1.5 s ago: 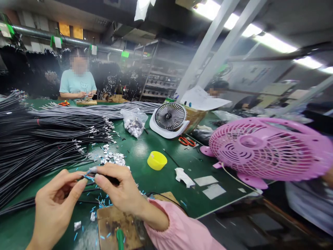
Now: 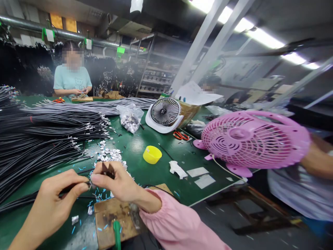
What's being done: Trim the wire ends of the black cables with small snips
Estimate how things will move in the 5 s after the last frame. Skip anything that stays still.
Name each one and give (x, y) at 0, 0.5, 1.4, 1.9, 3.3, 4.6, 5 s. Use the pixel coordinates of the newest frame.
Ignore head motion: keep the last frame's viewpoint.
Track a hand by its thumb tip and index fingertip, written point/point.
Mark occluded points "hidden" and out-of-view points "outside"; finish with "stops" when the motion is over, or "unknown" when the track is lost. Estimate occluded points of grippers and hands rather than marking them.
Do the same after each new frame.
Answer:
small dark snips: (108, 171) (110, 180) (110, 175) (110, 169) (109, 172) (105, 179) (107, 174)
left hand: (90, 178)/(90, 189) (88, 181)/(84, 192) (89, 179)/(89, 185) (92, 179)/(86, 189) (94, 177)/(88, 189) (90, 185)/(88, 199) (91, 184)/(85, 199)
right hand: (84, 179)/(97, 185) (90, 177)/(102, 183) (95, 173)/(94, 180) (94, 172)/(90, 176) (89, 177)/(87, 165) (87, 181)/(89, 184) (90, 181)/(94, 185)

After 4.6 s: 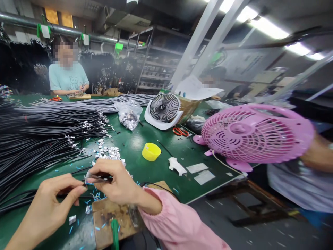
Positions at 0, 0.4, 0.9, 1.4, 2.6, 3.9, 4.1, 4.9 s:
small dark snips: (101, 178) (103, 174) (98, 193) (102, 173) (103, 178) stops
black cable: (65, 192) (63, 193) (69, 197) (56, 191) (56, 195) (57, 196) (57, 196) (57, 191)
left hand: (86, 185)/(84, 200) (87, 184)/(81, 200) (92, 194)/(84, 205) (72, 177)/(72, 186) (72, 180)/(74, 188) (72, 181)/(73, 189) (73, 181)/(74, 190) (76, 172)/(68, 199)
right hand: (83, 181)/(85, 184) (85, 181)/(90, 185) (98, 191)/(95, 194) (88, 175)/(83, 178) (87, 176)/(88, 193) (87, 181)/(81, 177) (87, 181)/(81, 178) (87, 176)/(87, 189)

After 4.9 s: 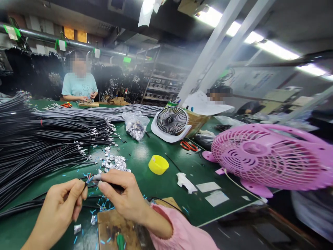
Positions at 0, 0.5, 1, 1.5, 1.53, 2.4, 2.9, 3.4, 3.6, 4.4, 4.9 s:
small dark snips: (113, 185) (115, 181) (109, 187) (114, 194) (116, 194) (108, 189) (117, 171) (114, 183) (115, 184) (115, 187) (112, 183)
black cable: (68, 195) (73, 196) (77, 195) (75, 197) (75, 198) (79, 199) (75, 187) (75, 191) stops
left hand: (88, 178)/(76, 205) (96, 186)/(92, 197) (95, 186)/(94, 192) (96, 191)/(93, 209) (96, 193)/(93, 212) (91, 185)/(94, 194) (91, 183)/(89, 183) (87, 181)/(90, 187) (88, 181)/(91, 190) (92, 181)/(91, 198) (93, 185)/(93, 191)
right hand: (97, 183)/(96, 197) (100, 179)/(109, 192) (99, 183)/(95, 189) (95, 197)/(99, 207) (94, 200)/(102, 210) (92, 188)/(109, 194) (102, 169)/(101, 173) (95, 180)/(91, 180) (96, 181)/(93, 183) (99, 182)/(97, 185) (99, 182)/(97, 185)

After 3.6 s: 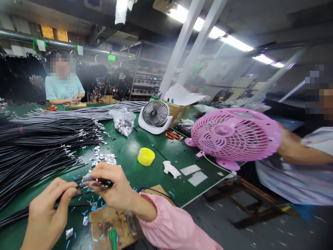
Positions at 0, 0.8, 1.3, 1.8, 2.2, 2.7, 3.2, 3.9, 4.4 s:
left hand: (74, 185)/(79, 193) (79, 184)/(79, 201) (81, 188)/(82, 194) (83, 187)/(79, 196) (84, 187)/(82, 195) (85, 186)/(78, 213) (82, 188)/(78, 209) (82, 189)/(78, 201) (79, 186)/(73, 210)
right hand: (83, 183)/(81, 186) (85, 184)/(85, 187) (87, 184)/(85, 187) (82, 186)/(82, 189) (84, 187)/(82, 190) (88, 186)/(96, 192) (84, 187)/(86, 192) (86, 189)/(88, 192) (83, 184)/(90, 195)

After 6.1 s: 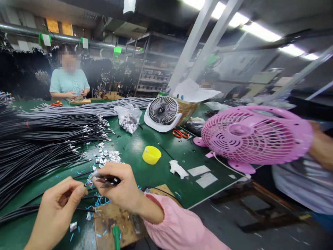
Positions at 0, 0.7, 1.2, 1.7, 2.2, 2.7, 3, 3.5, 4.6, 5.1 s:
small dark snips: (109, 181) (108, 178) (106, 181) (114, 159) (103, 165) (104, 152) (102, 158) (97, 168) (104, 179) (101, 175)
black cable: (67, 196) (67, 197) (68, 194) (56, 187) (56, 187) hidden hidden hidden hidden hidden
black cable: hidden hidden hidden hidden (33, 163) (67, 173) (71, 173) (62, 177) (64, 191) (71, 184)
left hand: (91, 184)/(87, 198) (85, 183)/(79, 208) (90, 180)/(83, 197) (47, 179)/(44, 174) (36, 165)/(37, 166) (79, 162)/(85, 154) (80, 167)/(84, 164) (73, 165)/(75, 168) (83, 174)/(67, 198) (91, 171)/(89, 183)
right hand: (94, 180)/(91, 185) (90, 184)/(89, 182) (90, 184)/(84, 180) (99, 157)/(96, 168) (89, 162)/(89, 176) (87, 148)/(95, 162) (88, 157)/(94, 165) (84, 166)/(80, 164) (86, 178)/(76, 173) (85, 175)/(79, 171)

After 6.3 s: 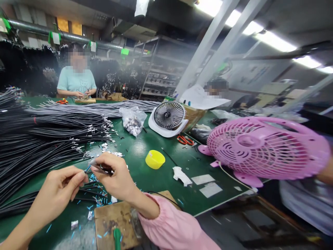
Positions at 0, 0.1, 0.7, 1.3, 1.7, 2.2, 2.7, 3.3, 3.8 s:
small dark snips: (105, 169) (105, 168) (103, 178) (104, 173) (107, 173) (106, 174) (100, 176) (107, 171) (110, 159)
black cable: (69, 180) (69, 181) (68, 186) (63, 181) (65, 182) (58, 182) (64, 185) (68, 188) (62, 188)
left hand: (91, 172)/(81, 192) (91, 172)/(83, 191) (84, 173)/(87, 178) (83, 171)/(82, 168) (80, 171)/(78, 167) (80, 165)/(73, 194) (82, 175)/(83, 191) (87, 178)/(87, 188) (82, 176)/(76, 200)
right hand: (90, 167)/(91, 173) (89, 168)/(90, 174) (88, 175)/(94, 188) (88, 167)/(85, 184) (89, 165)/(88, 183) (88, 166)/(91, 186) (86, 177)/(88, 183) (93, 174)/(101, 181) (93, 159)/(107, 171)

